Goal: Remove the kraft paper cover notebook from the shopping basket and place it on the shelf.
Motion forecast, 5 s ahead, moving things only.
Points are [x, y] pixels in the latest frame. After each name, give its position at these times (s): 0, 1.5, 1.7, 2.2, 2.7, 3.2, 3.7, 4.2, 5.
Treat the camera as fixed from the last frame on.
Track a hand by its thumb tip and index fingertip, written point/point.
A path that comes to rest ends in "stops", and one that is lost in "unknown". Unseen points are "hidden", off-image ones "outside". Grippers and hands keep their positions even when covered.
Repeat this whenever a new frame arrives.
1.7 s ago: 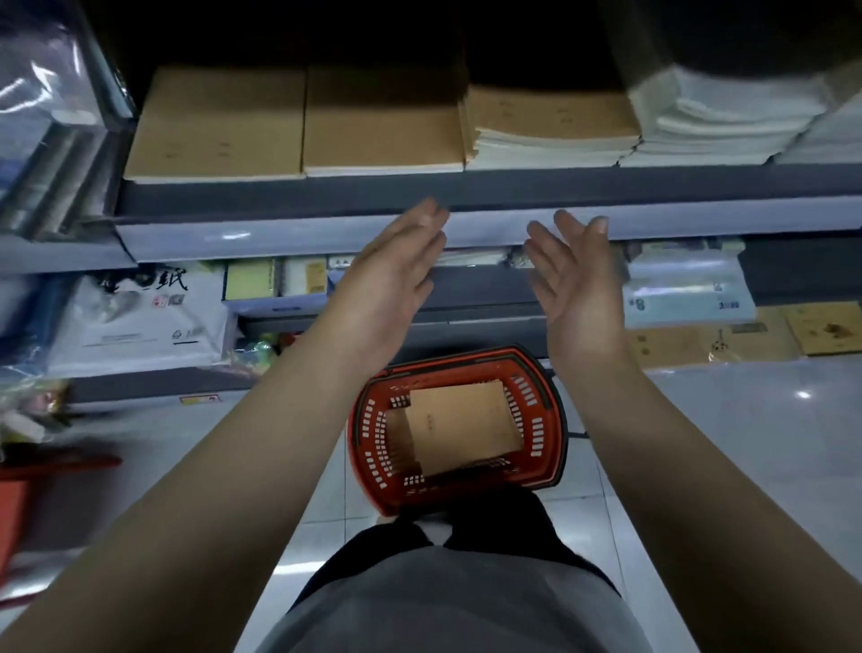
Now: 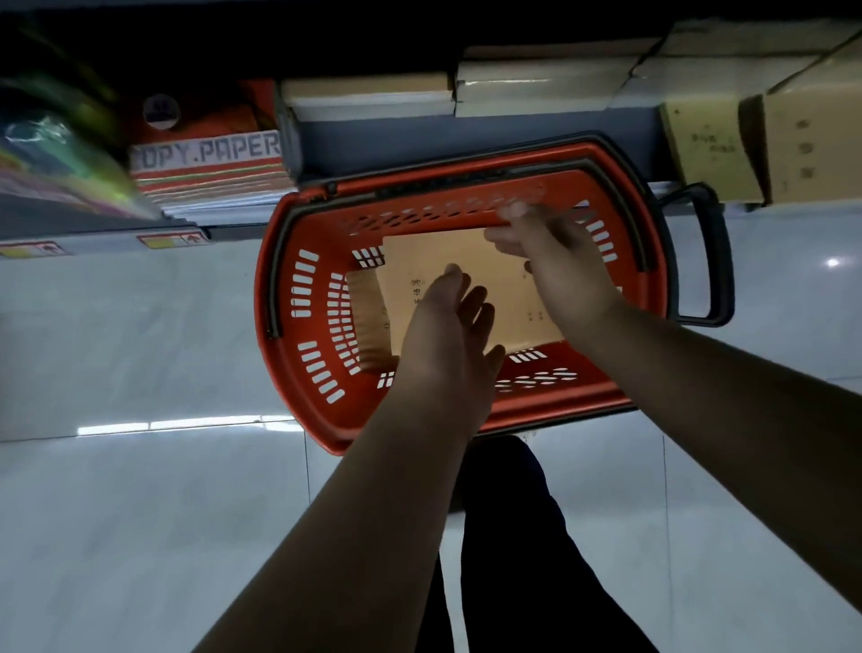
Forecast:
kraft paper English exercise notebook: [478, 285] [448, 300] [451, 306] [418, 303] [247, 226] hidden hidden hidden hidden
left hand: [458, 272]/[474, 276] [477, 315]/[474, 313] [483, 316]/[482, 312] [440, 316]/[445, 314] [313, 220]/[321, 228] outside unknown
right hand: [513, 205]/[492, 211] [468, 255]/[476, 236] [474, 255]/[479, 234] [509, 250]/[504, 229] [582, 246]/[531, 175] [857, 120]/outside unknown

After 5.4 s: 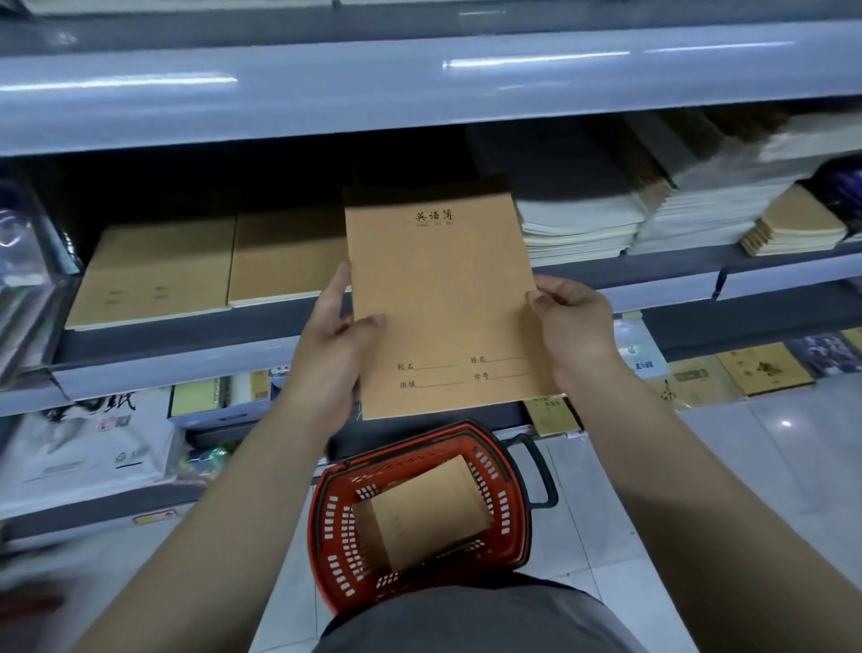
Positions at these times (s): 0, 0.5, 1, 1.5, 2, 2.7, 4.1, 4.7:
kraft paper English exercise notebook: [447, 296] [447, 292] [448, 262] [437, 227] [435, 209] [433, 200] [385, 255] hidden
left hand: [377, 319]/[352, 259] [395, 349]/[396, 291] [393, 320]/[383, 275] [417, 308]/[378, 258] [390, 266]/[363, 234] [388, 262]/[371, 241] [309, 422]/[324, 391] [380, 463]/[396, 458]
right hand: [535, 293]/[524, 277] [522, 296]/[514, 285] [503, 356]/[518, 283] [508, 288]/[511, 260] [492, 257]/[514, 262] [493, 244]/[506, 256] [387, 417]/[386, 386] [430, 453]/[420, 440]

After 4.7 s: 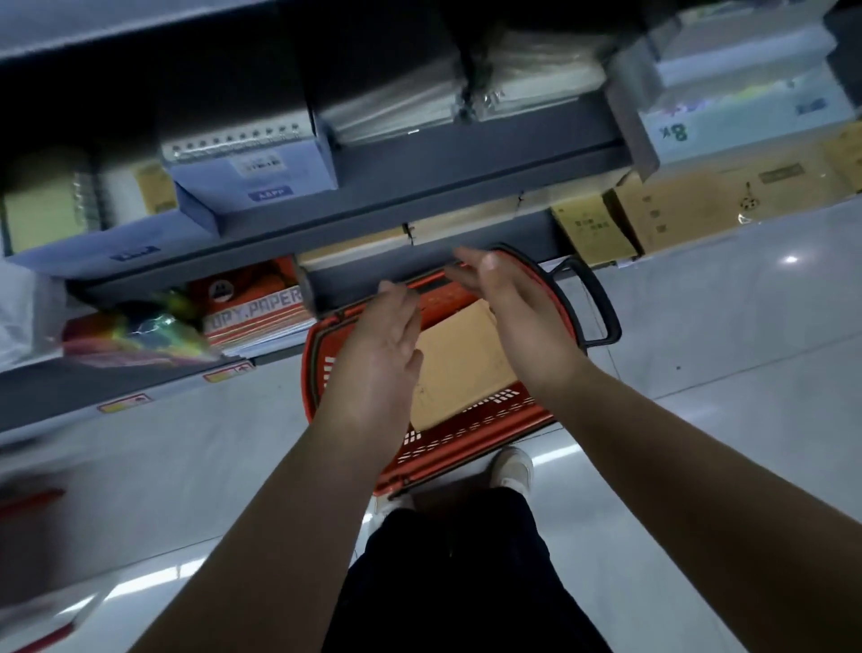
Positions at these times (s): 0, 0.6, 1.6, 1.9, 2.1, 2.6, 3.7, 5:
kraft paper notebook: [455, 364] [455, 364] [447, 364] [445, 363] [445, 361] [447, 362] [407, 380] [214, 227]
left hand: [390, 285]/[415, 282] [430, 357]/[436, 363] [438, 401]/[453, 407] [442, 385]/[451, 389] [443, 385]/[446, 391] [454, 394]/[460, 391] [387, 380]/[377, 386] outside
right hand: [484, 255]/[454, 246] [453, 312]/[442, 301] [447, 371]/[443, 324] [460, 376]/[443, 326] [463, 372]/[440, 321] [464, 359]/[443, 318] [466, 336]/[455, 334] [564, 198]/[506, 192]

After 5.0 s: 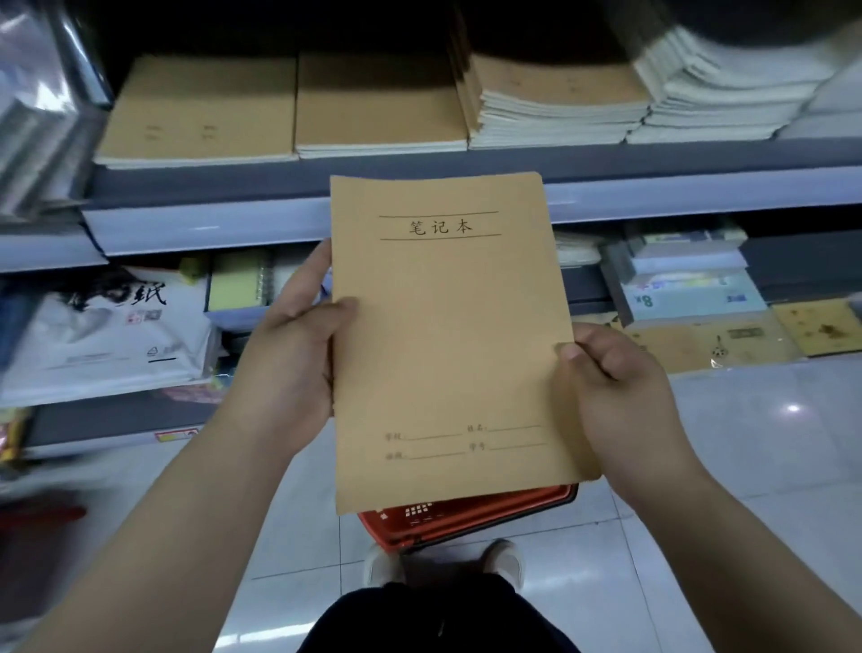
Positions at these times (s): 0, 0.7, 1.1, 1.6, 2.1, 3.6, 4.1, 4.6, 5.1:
kraft paper notebook: [455, 337] [509, 229] [540, 162] [589, 95] [592, 87] [560, 40] [562, 29] stops
left hand: [350, 304]/[361, 228] [323, 219]/[366, 85] [393, 153]/[419, 26] [499, 103]/[528, 7] [564, 135]/[559, 52] [475, 100]/[456, 79] [483, 105]/[502, 91] [562, 82]/[547, 60] [500, 117]/[494, 136]
right hand: [569, 341]/[547, 337] [702, 245]/[678, 238] [721, 174]/[689, 157] [708, 114]/[688, 102] [674, 114]/[656, 111] [643, 101]/[646, 123] [643, 90]/[646, 129] [702, 116]/[700, 147] [721, 153]/[660, 155]

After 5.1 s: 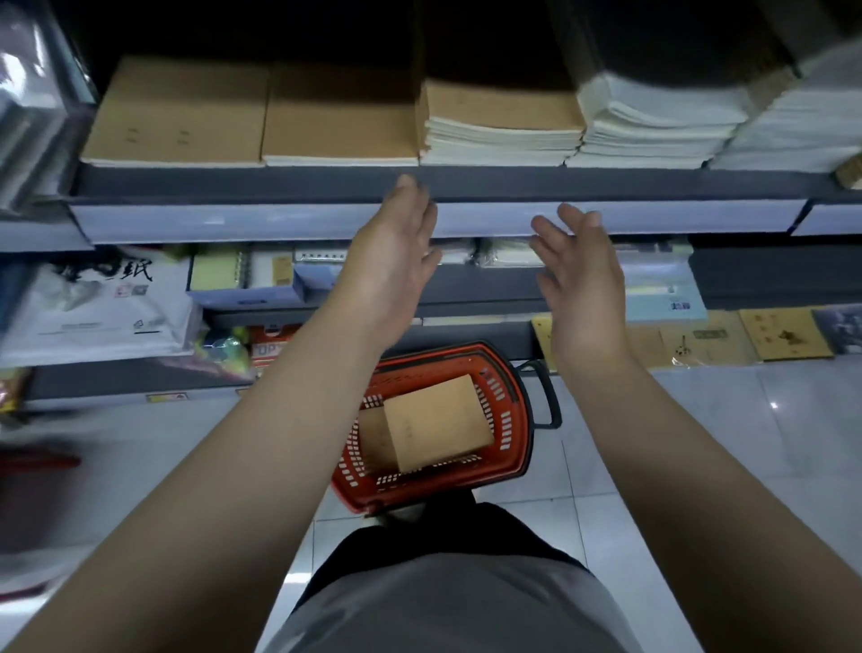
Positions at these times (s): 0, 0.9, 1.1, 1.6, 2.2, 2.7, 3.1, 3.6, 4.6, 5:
kraft paper notebook: [436, 423] [436, 423] [436, 423] [436, 423] [436, 423] [429, 418] [430, 417] [427, 421] [411, 414] [414, 407]
left hand: [406, 176]/[417, 179] [382, 443]/[410, 381] [377, 444]/[412, 392] [405, 408]/[417, 413] [414, 441]/[425, 454] [430, 444]/[432, 442] [434, 437]/[438, 434] [421, 446]/[420, 439] [369, 413]/[369, 376] [364, 406]/[370, 360]
right hand: [583, 215]/[551, 205] [461, 349]/[447, 336] [455, 356]/[445, 345] [430, 388]/[427, 379] [427, 406]/[431, 389] [435, 421]/[434, 388] [436, 418]/[434, 389] [443, 395]/[443, 387] [470, 407]/[465, 401] [480, 403]/[470, 397]

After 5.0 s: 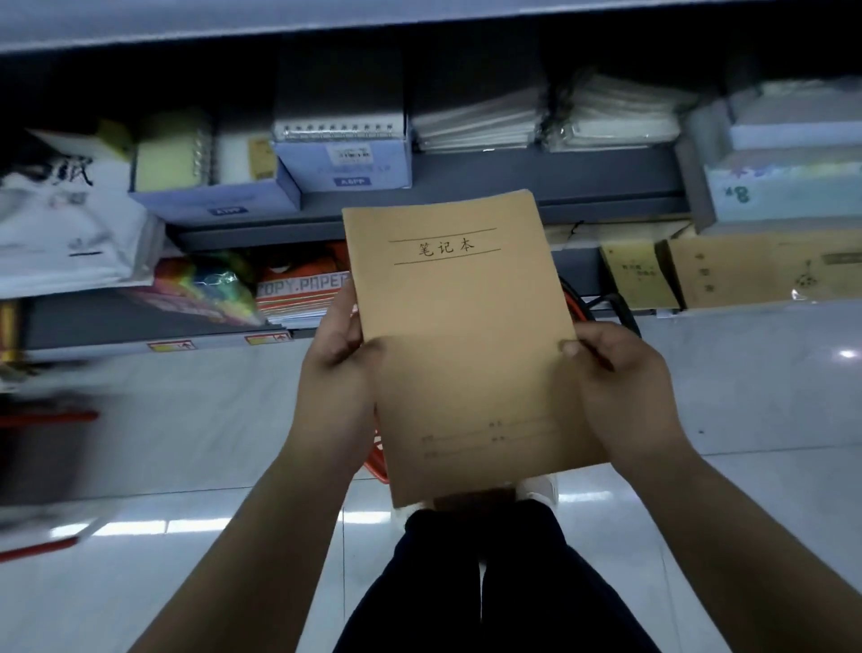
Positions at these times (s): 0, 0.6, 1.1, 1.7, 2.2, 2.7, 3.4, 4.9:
kraft paper notebook: [466, 347] [525, 348] [633, 285] hidden hidden outside outside outside
left hand: [385, 347]/[390, 269] [347, 369]/[376, 206] [292, 363]/[309, 25] unknown
right hand: [571, 341]/[555, 332] [689, 335]/[685, 318] outside/[847, 257] unknown

